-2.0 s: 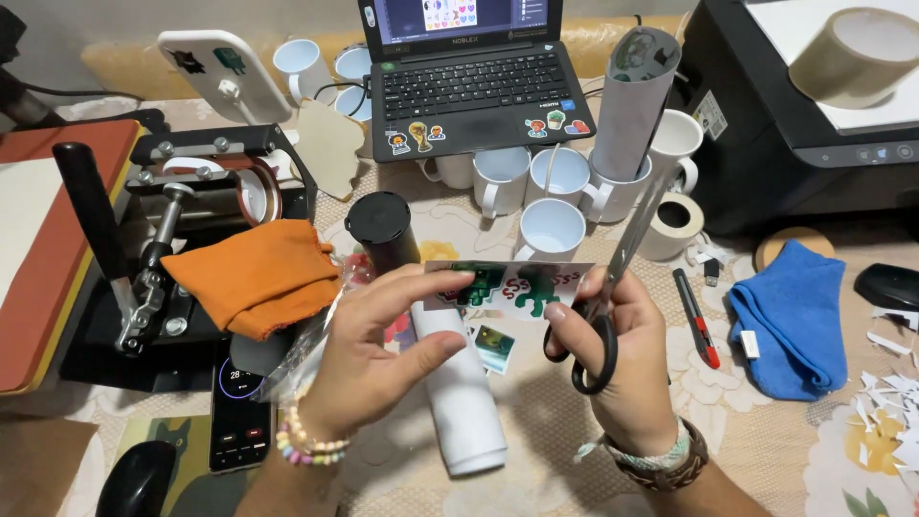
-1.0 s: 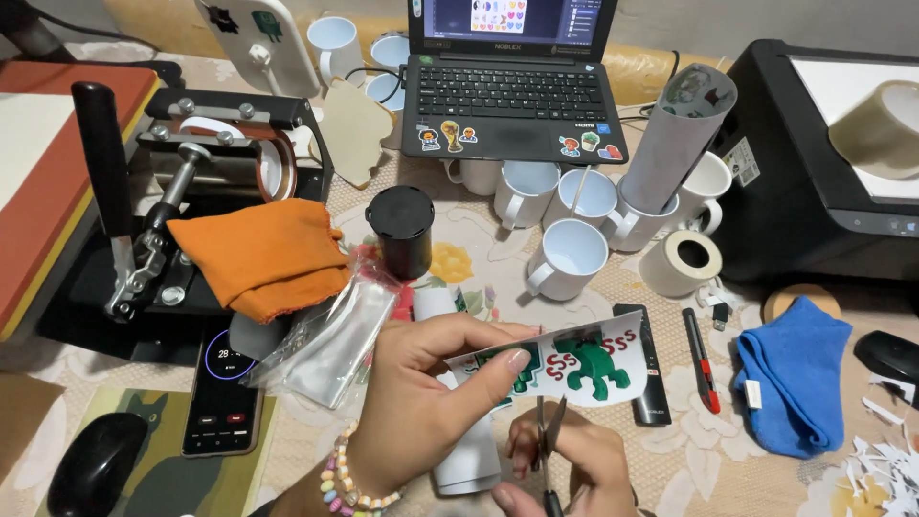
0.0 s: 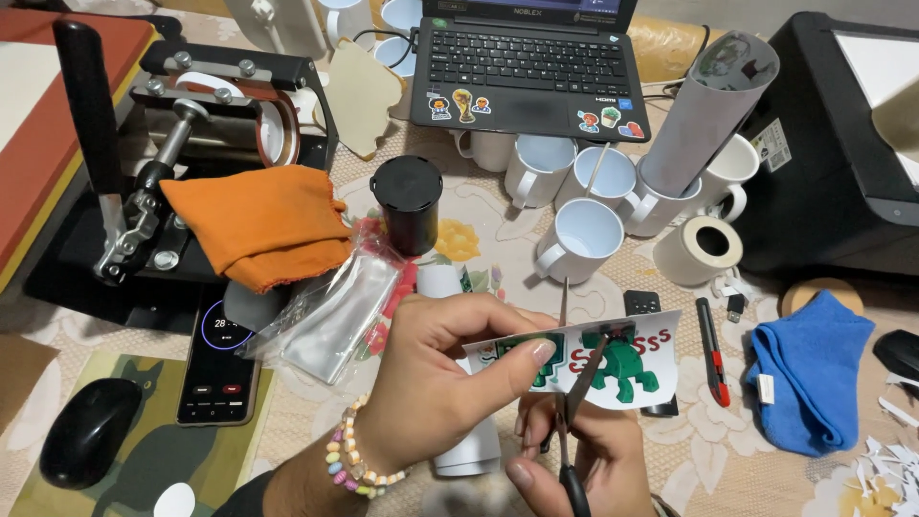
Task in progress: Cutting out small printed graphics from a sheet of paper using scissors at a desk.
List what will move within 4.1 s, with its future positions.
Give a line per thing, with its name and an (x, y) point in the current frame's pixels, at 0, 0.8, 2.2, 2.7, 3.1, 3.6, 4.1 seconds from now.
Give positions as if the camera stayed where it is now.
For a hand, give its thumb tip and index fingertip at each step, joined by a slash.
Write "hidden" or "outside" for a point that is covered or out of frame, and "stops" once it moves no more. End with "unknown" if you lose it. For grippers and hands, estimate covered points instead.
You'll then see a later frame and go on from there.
paper cutout of green creeper with TNT: (531, 362) (528, 366) (534, 372) (542, 374) (546, 371) stops
paper cutout of green creeper with red SSS letters: (622, 362) (619, 366) (622, 376) (638, 375) (643, 373) (647, 368) (643, 378)
left hand: (544, 348)/(545, 347) (542, 353)/(544, 344) (556, 363)/(561, 365) (555, 363)/(555, 361) (565, 361)/(556, 371) (561, 360)/(547, 371) (559, 361)/(554, 363)
right hand: (509, 456)/(532, 451) (501, 461)/(529, 457) (510, 449)/(535, 454) (517, 451)/(539, 450) (519, 448)/(539, 447) (526, 443)/(548, 448) (527, 442)/(540, 426)

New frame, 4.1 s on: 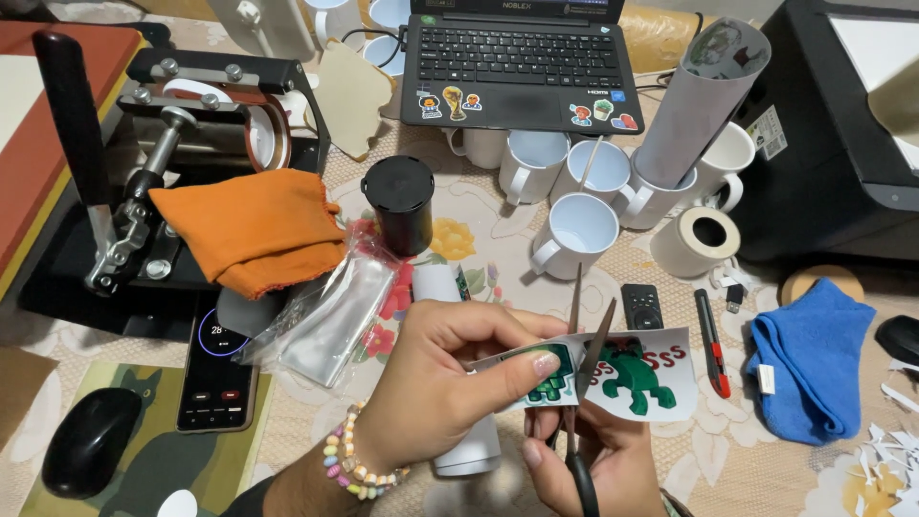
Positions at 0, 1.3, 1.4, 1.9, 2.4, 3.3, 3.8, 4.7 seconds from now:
black-handled scissors: (572, 416) (569, 404) (569, 404) (573, 397) (548, 412) (577, 373) (555, 389) (479, 476)
rolled sheet of printed Minecraft graphics: (468, 448) (468, 448) (468, 448) (468, 448) (468, 448) (468, 448) (483, 384) (466, 384)
paper cutout of green creeper with TNT: (543, 373) (524, 374) (524, 374) (525, 359) (510, 387) (510, 332) (521, 333) (521, 333)
paper cutout of green creeper with red SSS letters: (636, 376) (619, 385) (620, 385) (603, 341) (563, 357) (536, 320) stops
left hand: (551, 361)/(547, 364) (540, 359)/(530, 367) (538, 360)/(532, 362) (524, 333)/(508, 270) (521, 360)/(551, 341) (515, 303)/(516, 282) (494, 374)/(418, 279) (475, 369)/(427, 308)
right hand: (524, 442)/(537, 425) (531, 450)/(542, 439) (530, 449)/(542, 436) (539, 428)/(556, 434) (529, 443)/(545, 450) (548, 391)/(559, 397) (521, 406)/(534, 404) (474, 482)/(481, 457)

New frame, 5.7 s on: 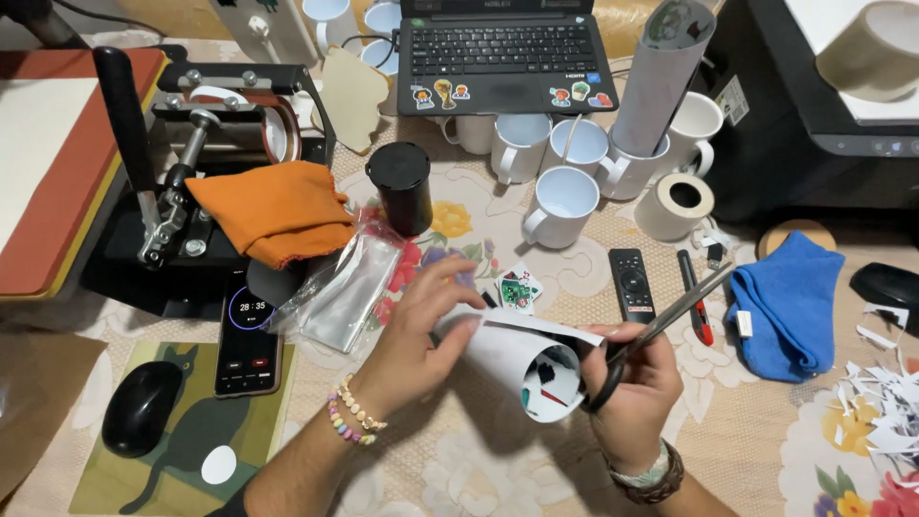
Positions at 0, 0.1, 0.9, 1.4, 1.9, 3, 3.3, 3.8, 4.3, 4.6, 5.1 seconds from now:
black-handled scissors: (632, 348) (645, 345) (652, 338) (666, 349) (635, 349) (578, 436) (574, 431) (573, 425) (569, 424) stops
rolled sheet of printed Minecraft graphics: (520, 362) (530, 363) (520, 402) (518, 412) (492, 377) (449, 368) stops
left hand: (474, 323)/(485, 310) (495, 319)/(503, 305) (515, 372)/(521, 324) (512, 370)/(540, 345) (515, 329)/(551, 298) (483, 351)/(580, 307) (484, 356)/(579, 311) (491, 354)/(584, 306) (485, 350)/(578, 299) (482, 351)/(577, 303) (484, 352)/(575, 307)
right hand: (586, 342)/(610, 340) (594, 345)/(622, 339) (598, 343)/(623, 339) (608, 348)/(637, 351) (544, 376)/(571, 324) (580, 467)/(608, 477) (572, 466)/(603, 476) (568, 459)/(596, 473) (569, 471)/(606, 481) (565, 476)/(606, 482) (568, 470)/(591, 480)

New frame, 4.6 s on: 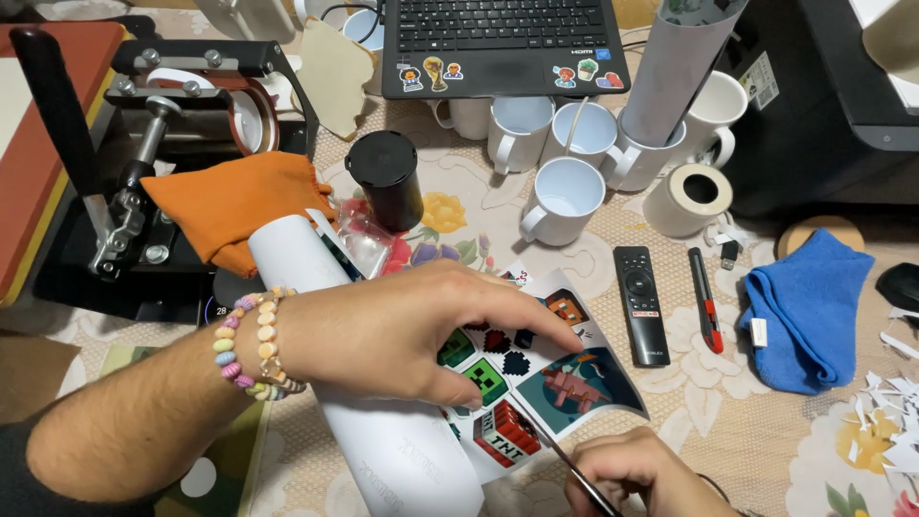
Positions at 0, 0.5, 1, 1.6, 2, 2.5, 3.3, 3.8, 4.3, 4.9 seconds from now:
black-handled scissors: (567, 460) (563, 464) (562, 466) (555, 459) (554, 458) (554, 457) (551, 449) (548, 445) (551, 445) (556, 407)
rolled sheet of printed Minecraft graphics: (431, 414) (425, 415) (425, 417) (428, 420) (429, 421) (431, 423) (442, 425) (442, 424) (449, 430) (471, 427)
left hand: (468, 395)/(579, 347) (470, 399)/(576, 353) (470, 402)/(577, 356) (473, 406)/(579, 357) (469, 408)/(577, 360) (473, 412)/(581, 360) (483, 410)/(593, 365) (483, 416)/(591, 363) (492, 418)/(593, 360) (534, 386)/(579, 358)
right hand: outside (565, 516)/outside outside (552, 512)/outside outside outside (566, 455)/(525, 446) outside/(549, 462) (540, 498)/(526, 469) (546, 471)/(546, 419)

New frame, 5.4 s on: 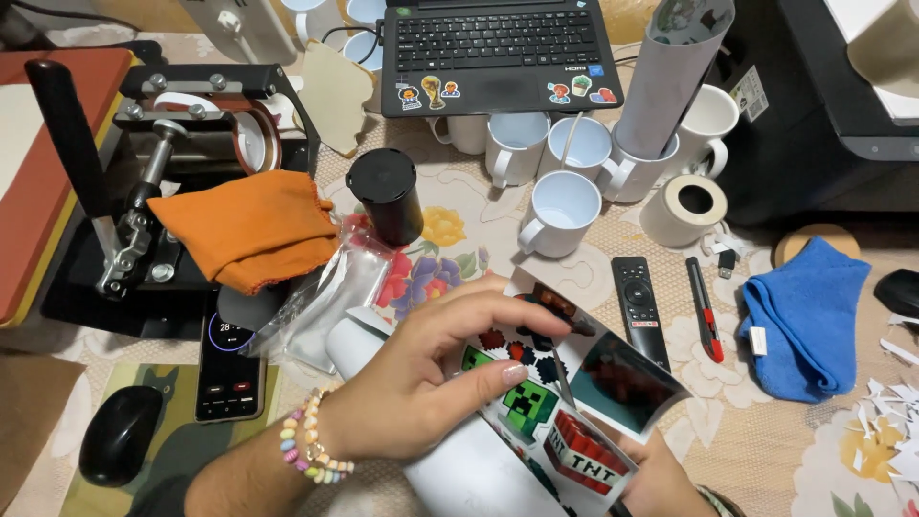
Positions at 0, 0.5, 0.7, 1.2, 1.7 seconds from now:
rolled sheet of printed Minecraft graphics: (488, 438) (490, 456) (484, 459) (480, 455) (478, 450)
left hand: (527, 363)/(557, 332) (521, 367)/(522, 363) (515, 372)/(521, 374) (513, 370)/(518, 376) (517, 367)/(511, 358)
right hand: (565, 475)/(605, 400) (552, 452)/(547, 398) (563, 505)/(562, 401) (536, 503)/(539, 398) (521, 483)/(523, 430)

